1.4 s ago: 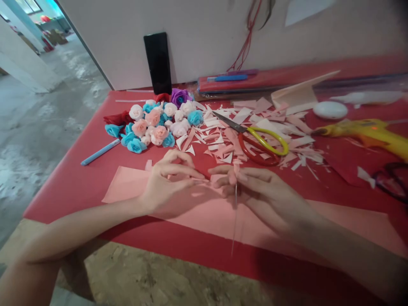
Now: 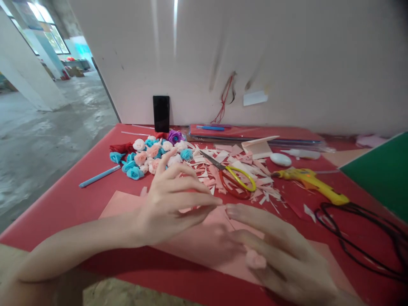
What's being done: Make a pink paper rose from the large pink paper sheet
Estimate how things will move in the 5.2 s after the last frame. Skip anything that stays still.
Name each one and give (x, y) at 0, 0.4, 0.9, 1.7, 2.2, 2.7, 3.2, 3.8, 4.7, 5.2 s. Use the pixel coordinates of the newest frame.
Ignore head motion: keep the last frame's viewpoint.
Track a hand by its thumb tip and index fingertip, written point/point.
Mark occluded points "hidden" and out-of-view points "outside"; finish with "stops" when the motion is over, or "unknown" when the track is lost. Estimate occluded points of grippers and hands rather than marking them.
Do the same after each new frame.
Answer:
pink paper rose on wire stem: (255, 259) (243, 228) (241, 216) (233, 205) (233, 206) (234, 208) (239, 200) (238, 205) (233, 210) (233, 208)
small pink paper petal: (223, 207) (231, 207) (231, 211) (230, 198) (230, 199) (231, 199) (234, 194) hidden hidden hidden
left hand: (215, 202)/(221, 210) (233, 207)/(234, 207) (237, 215)/(237, 212) (230, 208)/(223, 199) (233, 208)/(228, 197) (234, 210)/(226, 197) (226, 194)/(227, 190) (233, 209)/(237, 209) (231, 215)/(227, 214) (232, 214)/(228, 214)
right hand: (239, 243)/(222, 236) (238, 221)/(225, 223) (235, 216)/(220, 218) (226, 207)/(221, 226) (224, 208)/(220, 215) (223, 212)/(220, 223) (227, 209)/(225, 218) (231, 216)/(232, 234) (219, 223)/(220, 240) (224, 222)/(222, 236)

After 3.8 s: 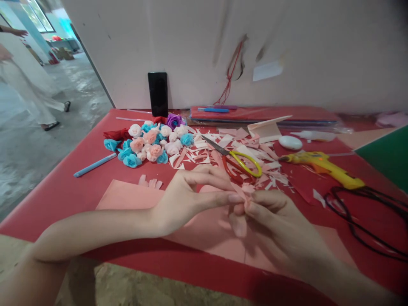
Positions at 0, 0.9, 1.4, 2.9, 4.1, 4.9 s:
pink paper rose on wire stem: (247, 192) (241, 198) (241, 196) (227, 215) (221, 220) (234, 204)
left hand: (240, 197)/(245, 197) (238, 204)/(232, 202) (238, 202)/(234, 202) (232, 221)/(233, 221) (232, 230)/(225, 228) (242, 219)/(230, 209)
right hand: (237, 204)/(238, 224) (223, 213)/(224, 230) (229, 211)/(227, 226) (241, 221)/(240, 250) (226, 229)/(234, 266) (229, 209)/(233, 242)

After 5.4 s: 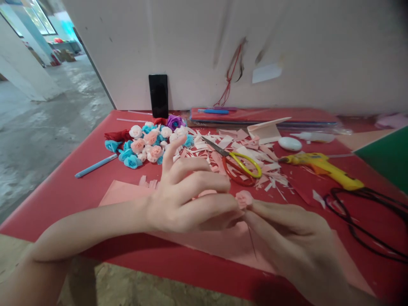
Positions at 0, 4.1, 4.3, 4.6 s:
pink paper rose on wire stem: (244, 201) (235, 209) (248, 206) (246, 206)
left hand: (241, 206)/(225, 210) (209, 179)/(234, 191) (225, 195)/(240, 205) (241, 207)/(248, 209)
right hand: (233, 209)/(219, 223) (245, 231)/(232, 226) (256, 207)/(238, 225) (238, 212)/(231, 235)

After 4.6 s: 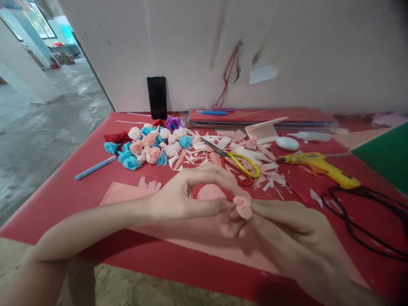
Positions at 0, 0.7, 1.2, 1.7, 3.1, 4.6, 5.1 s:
pink paper rose on wire stem: (242, 206) (235, 242) (231, 245) (231, 242) (233, 237) (243, 221) (250, 197)
left hand: (237, 207)/(244, 208) (235, 226)/(228, 235) (235, 245)/(228, 242) (235, 241)/(226, 241) (241, 233)/(233, 231) (231, 195)/(231, 209) (237, 201)/(247, 202)
right hand: (234, 212)/(227, 234) (232, 237)/(237, 255) (228, 240)/(228, 260) (232, 242)/(228, 256) (241, 232)/(237, 240) (236, 216)/(241, 238) (247, 201)/(256, 228)

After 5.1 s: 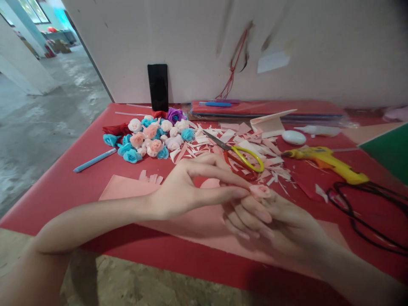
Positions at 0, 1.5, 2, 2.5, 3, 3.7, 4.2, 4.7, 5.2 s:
pink paper rose on wire stem: (260, 191) (244, 190) (259, 200) (257, 205) (257, 208) (254, 200) (258, 209) (254, 208) (249, 206)
left hand: (245, 196)/(256, 196) (240, 196)/(241, 198) (248, 208)/(264, 205) (252, 211)/(267, 206) (250, 214)/(265, 210) (246, 204)/(263, 203) (248, 210)/(266, 204) (253, 214)/(267, 206) (249, 217)/(265, 206)
right hand: (256, 196)/(266, 224) (241, 199)/(228, 205) (253, 201)/(239, 215) (246, 206)/(237, 218) (247, 209)/(247, 229) (263, 201)/(247, 217) (259, 216)/(254, 230) (249, 211)/(242, 236) (240, 213)/(227, 214)

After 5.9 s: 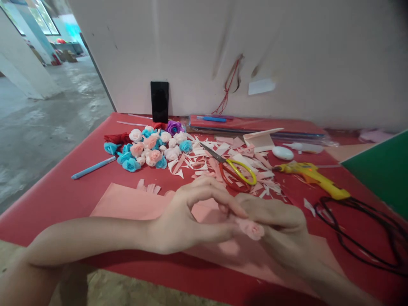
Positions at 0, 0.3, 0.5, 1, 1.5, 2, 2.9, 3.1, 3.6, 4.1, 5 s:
pink paper rose on wire stem: (252, 229) (259, 240) (257, 240) (209, 237) (213, 252) (215, 255) (234, 199) (240, 209) (238, 230) (232, 239) (237, 212)
small pink paper petal: hidden hidden hidden (184, 200) (184, 200) (187, 200) (198, 197) (211, 192) (216, 197) (215, 200) (200, 185)
left hand: (242, 231)/(242, 223) (248, 238)/(245, 242) (246, 229)/(251, 239) (194, 175)/(203, 181) (186, 203)/(190, 203) (188, 201)/(190, 203) (200, 193)/(200, 193) (207, 189)/(205, 189) (214, 199)/(212, 199) (211, 199)/(212, 203) (202, 181)/(210, 190)
right hand: (239, 227)/(236, 230) (247, 235)/(236, 239) (252, 235)/(235, 233) (209, 233)/(211, 249) (212, 249)/(212, 260) (214, 254)/(215, 262) (225, 201)/(222, 212) (230, 208)/(223, 215) (230, 224)/(224, 227) (227, 235)/(223, 226) (230, 212)/(228, 232)

